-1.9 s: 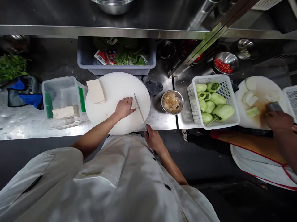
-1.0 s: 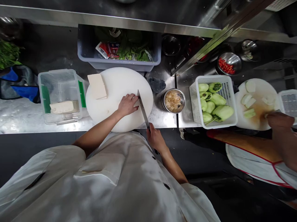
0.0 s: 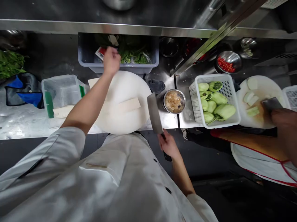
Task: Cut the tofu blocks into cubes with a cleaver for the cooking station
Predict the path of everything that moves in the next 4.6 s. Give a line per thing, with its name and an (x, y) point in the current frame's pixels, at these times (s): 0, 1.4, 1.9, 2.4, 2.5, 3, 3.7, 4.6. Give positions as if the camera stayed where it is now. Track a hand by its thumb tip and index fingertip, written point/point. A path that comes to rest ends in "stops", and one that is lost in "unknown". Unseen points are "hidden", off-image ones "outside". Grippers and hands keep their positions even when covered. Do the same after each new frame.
steel cleaver with black handle: (155, 117) (138, 115) (140, 114) (137, 116) (137, 116) (138, 114) (134, 117) (127, 120)
left hand: (124, 53)/(125, 58) (131, 111)/(131, 104) (131, 110)/(131, 104) (131, 111)/(132, 105) (131, 111)/(132, 105) (128, 112)/(129, 105) (128, 112)/(128, 107) (122, 115)/(122, 109)
right hand: (158, 134)/(158, 134) (143, 137)/(143, 130) (145, 135)/(145, 128) (143, 137)/(142, 131) (143, 136)/(142, 130) (142, 136)/(142, 128) (138, 139)/(139, 131) (131, 144)/(133, 136)

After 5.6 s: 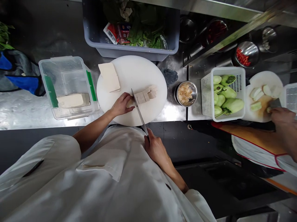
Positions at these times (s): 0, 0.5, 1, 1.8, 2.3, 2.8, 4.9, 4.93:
steel cleaver with black handle: (140, 113) (141, 115) (167, 89) (149, 110) (127, 104) (69, 91) (131, 89) (131, 89)
white tofu slab: (142, 97) (142, 97) (142, 97) (141, 92) (115, 81) (74, 76) (71, 79) (71, 79)
left hand: (133, 107)/(133, 100) (132, 108)/(132, 96) (125, 15)/(124, 17) (146, 101)/(142, 91) (118, 92)/(109, 80) (72, 83)/(65, 74) (107, 69)/(105, 69) (107, 69)/(104, 69)
right hand: (145, 136)/(145, 128) (148, 137)/(145, 130) (168, 115)/(166, 115) (153, 120)/(155, 122) (133, 116)/(138, 116) (71, 97)/(82, 97) (134, 101)/(137, 102) (134, 101)/(137, 102)

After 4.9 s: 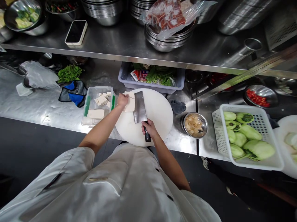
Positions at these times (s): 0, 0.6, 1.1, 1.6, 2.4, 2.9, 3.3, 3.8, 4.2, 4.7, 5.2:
steel cleaver with black handle: (141, 111) (157, 118) (165, 126) (160, 126) (148, 124) (151, 122) (158, 99) (153, 123) (151, 123) (152, 124) (154, 123)
white tofu slab: (129, 102) (147, 109) (151, 118) stops
left hand: (127, 95)/(125, 95) (142, 103)/(142, 102) (148, 124)/(143, 114) (151, 129)/(149, 118) (143, 122)/(147, 117) (145, 120)/(144, 110) (147, 62)/(145, 68) (146, 120)/(147, 112) (147, 120)/(148, 112) (147, 120)/(148, 112) (150, 121)/(151, 113)
right hand: (141, 121)/(144, 123) (158, 132)/(161, 135) (166, 141)/(167, 144) (162, 142)/(160, 137) (149, 143)/(150, 139) (150, 140)/(151, 143) (157, 121)/(159, 124) (155, 143)/(155, 137) (154, 142)/(154, 137) (153, 142)/(154, 137) (156, 142)/(156, 136)

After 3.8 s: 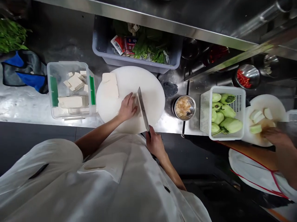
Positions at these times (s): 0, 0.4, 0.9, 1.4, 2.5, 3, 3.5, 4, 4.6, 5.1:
steel cleaver with black handle: (144, 112) (142, 111) (142, 112) (145, 111) (148, 109) (156, 103) (156, 106) (164, 120) (140, 119) (155, 122)
left hand: (135, 108)/(136, 98) (137, 107)/(138, 97) (137, 107)/(137, 98) (140, 108)/(141, 98) (144, 110)/(144, 100) (145, 100)/(143, 93) (137, 87)/(147, 91) (152, 65)/(148, 57) (138, 114)/(143, 106) (148, 112)/(142, 103)
right hand: (147, 133)/(146, 126) (145, 132)/(144, 126) (145, 131)/(145, 126) (148, 131)/(147, 125) (151, 128)/(151, 123) (159, 127)/(157, 125) (163, 125)/(162, 125) (165, 135)/(165, 136) (143, 132)/(143, 133) (164, 129)/(164, 127)

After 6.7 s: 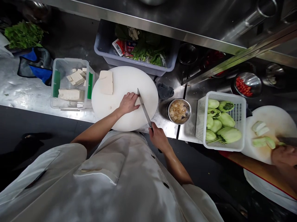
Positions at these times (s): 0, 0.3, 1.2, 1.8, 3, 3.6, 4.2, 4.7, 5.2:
steel cleaver with black handle: (145, 111) (143, 110) (136, 112) (135, 114) (127, 116) (150, 119) (151, 122) stops
left hand: (139, 106)/(138, 98) (136, 106)/(136, 99) (131, 109)/(131, 102) (129, 110)/(129, 102) (124, 111)/(124, 106) (134, 108)/(130, 100) (128, 103)/(132, 95) (129, 101)/(130, 96) (126, 93)/(129, 90)
right hand: (150, 129)/(149, 124) (148, 131)/(147, 125) (140, 134)/(140, 127) (138, 134)/(139, 128) (131, 136)/(132, 130) (149, 138)/(150, 143) (151, 139)/(152, 144) (152, 138)/(153, 142) (152, 138)/(153, 141)

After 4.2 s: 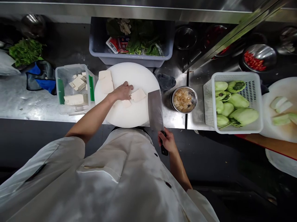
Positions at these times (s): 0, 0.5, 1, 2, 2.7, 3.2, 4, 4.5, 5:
steel cleaver with black handle: (156, 114) (157, 113) (157, 113) (157, 111) (157, 112) (157, 112) (156, 112) (138, 108) (108, 103)
white tofu slab: (138, 96) (138, 96) (138, 96) (138, 96) (138, 96) (138, 96) (138, 96) (133, 98) (107, 89)
left hand: (130, 100)/(132, 91) (130, 98)/(131, 93) (127, 89)/(129, 86) (129, 95)/(135, 89) (127, 93)/(126, 89) (127, 95)/(129, 91) (129, 63)/(130, 66) (135, 103)/(131, 90) (107, 92)/(101, 81)
right hand: (158, 131)/(160, 136) (159, 130)/(161, 134) (159, 129)/(161, 133) (159, 127)/(160, 131) (159, 128)/(160, 132) (158, 128)/(160, 132) (158, 128)/(160, 131) (142, 119)/(144, 120) (112, 115)/(118, 116)

